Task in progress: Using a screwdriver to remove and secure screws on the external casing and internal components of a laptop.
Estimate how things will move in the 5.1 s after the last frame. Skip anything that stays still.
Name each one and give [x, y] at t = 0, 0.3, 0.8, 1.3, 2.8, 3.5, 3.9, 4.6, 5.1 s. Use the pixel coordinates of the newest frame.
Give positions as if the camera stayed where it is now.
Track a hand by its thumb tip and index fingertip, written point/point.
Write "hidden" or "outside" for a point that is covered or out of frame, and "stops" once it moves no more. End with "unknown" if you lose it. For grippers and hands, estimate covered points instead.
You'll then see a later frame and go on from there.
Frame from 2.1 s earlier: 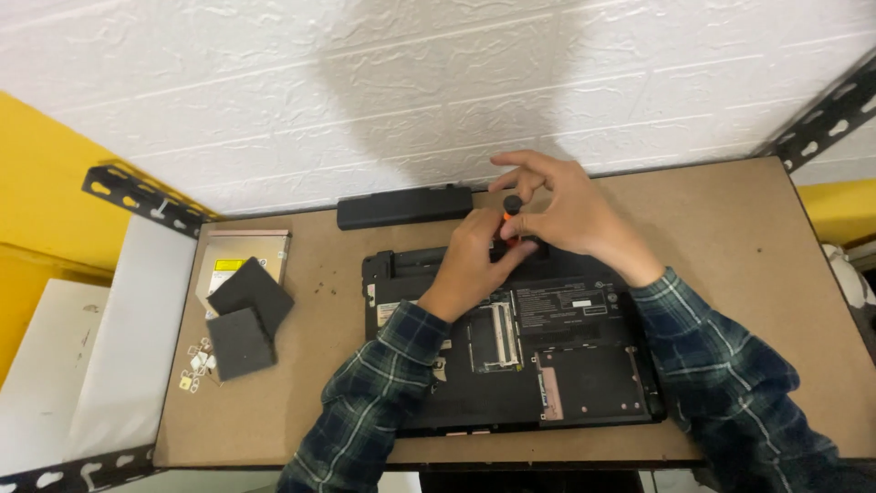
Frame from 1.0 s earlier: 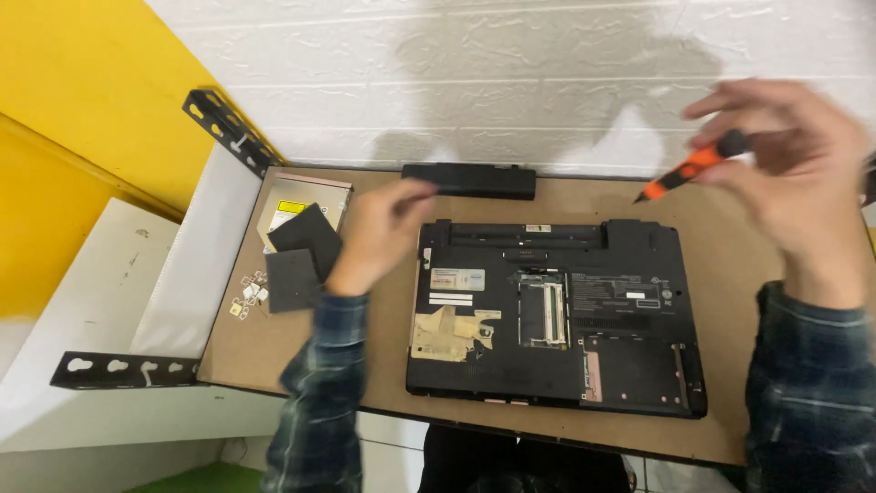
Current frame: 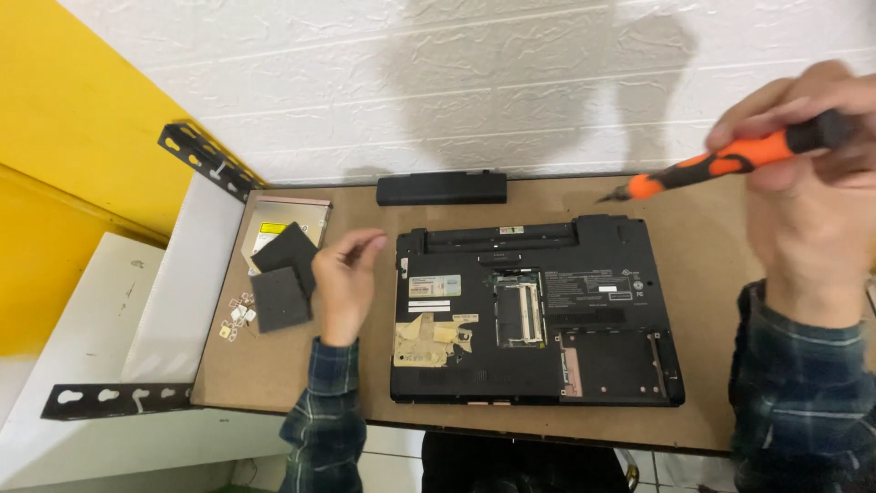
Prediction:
orange and black screwdriver: [723, 162] [616, 217] [597, 243] [595, 245] [576, 254] [577, 253] [528, 282] [422, 266] [450, 244]
tiny screw: hidden [486, 273] [504, 286] [506, 286] [501, 288] [508, 288] hidden hidden hidden
left hand: [383, 245]/[383, 235] [471, 285]/[480, 277] [497, 294]/[468, 249] [499, 293]/[466, 248] [501, 295]/[464, 251] [507, 294]/[484, 250] [541, 341]/[518, 280] [442, 275]/[442, 267] [461, 248]/[464, 244]
right hand: [766, 172]/[782, 119] [656, 240]/[667, 182] [645, 265]/[646, 208] [639, 266]/[643, 210] [606, 280]/[610, 225] [596, 281]/[597, 226] [531, 309]/[519, 266] [618, 350]/[618, 293] [704, 333]/[694, 311]

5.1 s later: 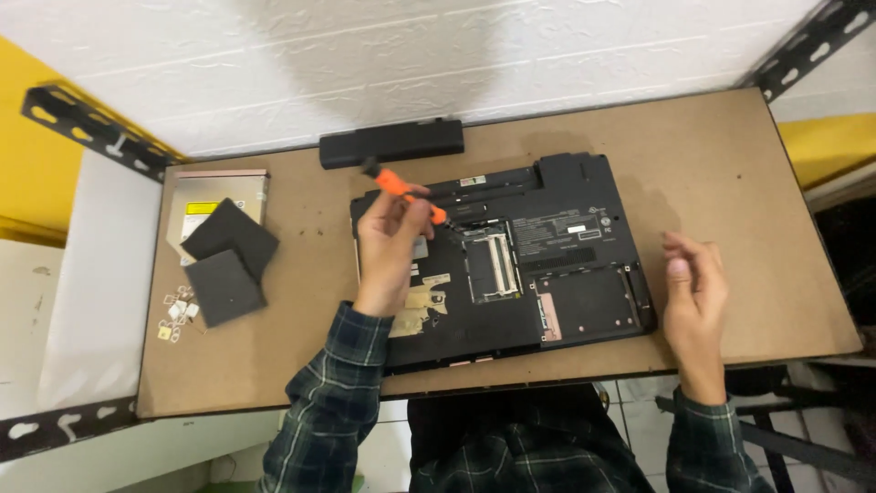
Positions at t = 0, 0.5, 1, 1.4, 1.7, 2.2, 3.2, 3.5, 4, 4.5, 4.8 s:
orange and black screwdriver: [412, 199] [396, 207] [424, 218] [510, 248] [502, 249] [508, 252] [533, 258] [526, 259] [541, 253] stops
left hand: [425, 201]/[428, 196] [391, 202]/[401, 201] [449, 231]/[444, 214] [531, 265]/[519, 266] [523, 262]/[512, 267] [528, 267]/[516, 267] [537, 276]/[537, 268] [547, 281]/[531, 264] [549, 278]/[540, 266] [553, 279]/[548, 267] [551, 280]/[542, 257]
right hand: [677, 258]/[664, 238] [674, 254]/[658, 240] [659, 255]/[652, 245] [652, 262]/[650, 246] [653, 263]/[648, 246] [652, 265]/[649, 247] [546, 261]/[529, 224] [516, 272]/[520, 249] [532, 267]/[539, 243] [534, 279]/[536, 196] [528, 280]/[550, 200]

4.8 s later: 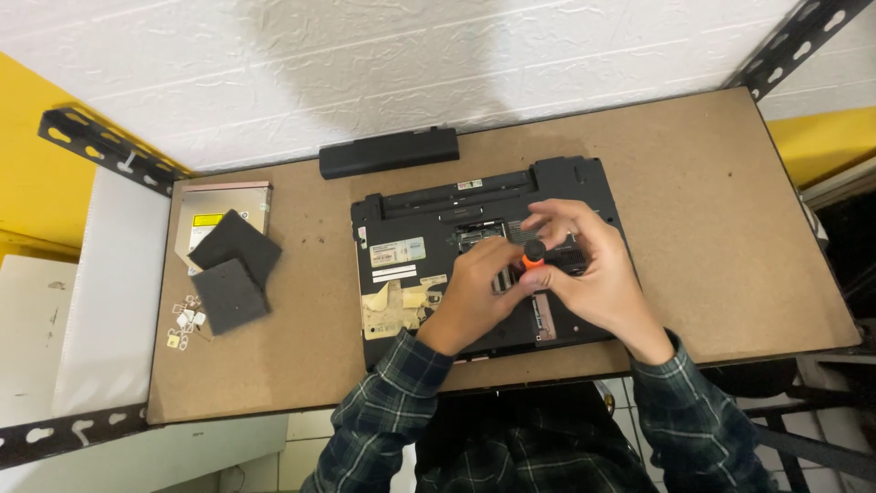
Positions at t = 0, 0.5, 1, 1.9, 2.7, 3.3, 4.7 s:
left hand: [540, 281]/[531, 259] [536, 281]/[527, 271] [548, 282]/[534, 275] [548, 288]/[529, 278] [544, 280]/[527, 276] [551, 281]/[540, 276] [544, 285]/[527, 275]
right hand: [517, 281]/[535, 204] [520, 285]/[529, 187] [528, 265]/[525, 197] [527, 268]/[528, 195] [530, 273]/[531, 193] [523, 276]/[537, 192] [525, 265]/[533, 186]

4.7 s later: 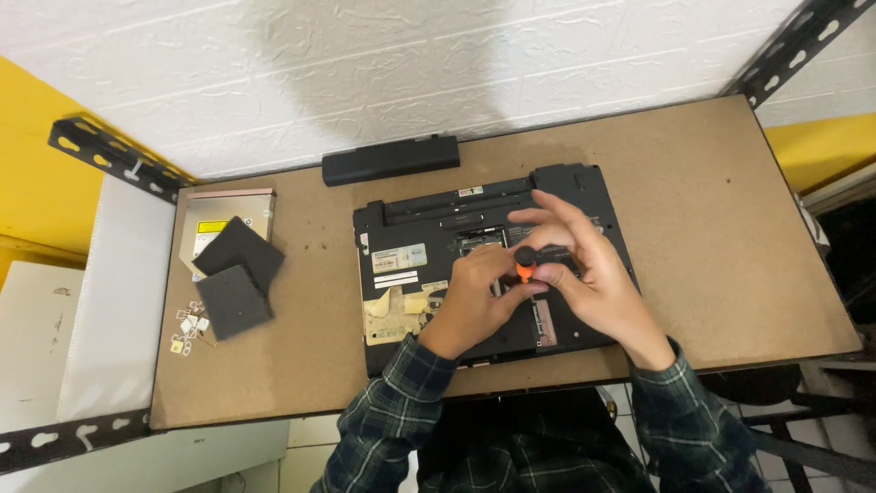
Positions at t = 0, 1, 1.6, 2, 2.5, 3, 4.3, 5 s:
orange and black screwdriver: [524, 268] [545, 265] [532, 270] [548, 266] [563, 278] [644, 246] [598, 285] [617, 315]
tiny screw: hidden hidden hidden hidden hidden hidden [449, 317] [498, 355]
left hand: [546, 290]/[528, 280] [551, 288]/[533, 276] [546, 283]/[540, 275] [547, 290]/[537, 275] [535, 308]/[525, 257] [317, 254]/[316, 250] [448, 317]/[440, 321] [498, 352]/[491, 356]
right hand: [527, 271]/[534, 193] [543, 265]/[537, 199] [515, 285]/[535, 215] [519, 281]/[554, 210] [548, 292]/[532, 263] [695, 218]/[670, 215] [631, 279]/[612, 258] [660, 317]/[648, 289]

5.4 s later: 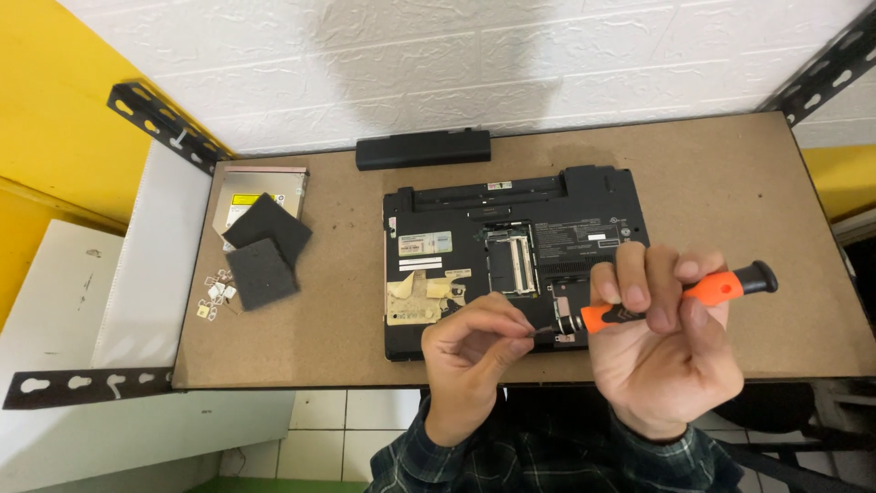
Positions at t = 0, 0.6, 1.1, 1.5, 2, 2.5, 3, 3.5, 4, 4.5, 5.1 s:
orange and black screwdriver: [657, 304] [663, 318] [663, 315] [662, 316] [650, 308] [596, 293] [538, 282] [553, 296] [562, 302] [564, 305] [563, 309]
left hand: [531, 336]/[524, 335] [535, 339]/[527, 341] [535, 344]/[526, 346] [539, 349]/[530, 351] [531, 342]/[497, 321] [575, 351]/[560, 298] [567, 322]/[556, 309] [570, 326]/[561, 313] [573, 330]/[563, 316] [571, 333]/[562, 322] [574, 333]/[560, 330]
right hand: [693, 308]/[689, 283] [696, 319]/[689, 303] [694, 318]/[698, 305] [695, 318]/[694, 306] [676, 307]/[672, 296] [585, 293]/[564, 280] [604, 290]/[586, 258] [629, 286]/[613, 271] [630, 285]/[611, 271] [611, 304]/[581, 274] [564, 332]/[544, 287]

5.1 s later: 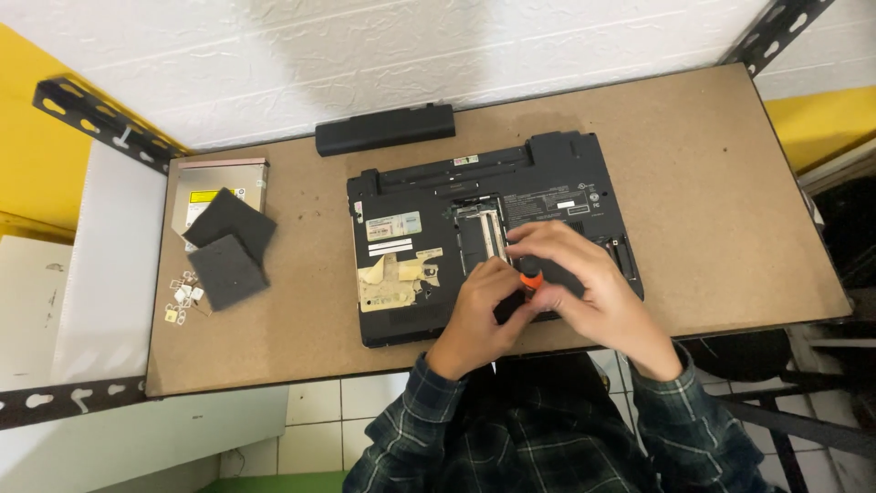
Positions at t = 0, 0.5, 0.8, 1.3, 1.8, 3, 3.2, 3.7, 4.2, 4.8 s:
orange and black screwdriver: [531, 279] [530, 281] [537, 284] [531, 283] [537, 285] [540, 289] [540, 289] [547, 289] [539, 291] [538, 285]
left hand: [546, 303]/[532, 301] [548, 304]/[544, 292] [547, 306]/[533, 302] [554, 296]/[545, 293] [566, 308]/[548, 294] [550, 311]/[539, 280] [548, 309]/[532, 298] [549, 310]/[543, 300] [545, 307]/[539, 300] [549, 302]/[547, 288]
right hand: [529, 302]/[508, 258] [532, 284]/[504, 257] [519, 313]/[514, 252] [524, 300]/[509, 230] [534, 291]/[518, 234] [523, 304]/[518, 231] [520, 319]/[531, 226] [529, 322]/[541, 209] [522, 316]/[530, 214] [537, 299]/[534, 217]

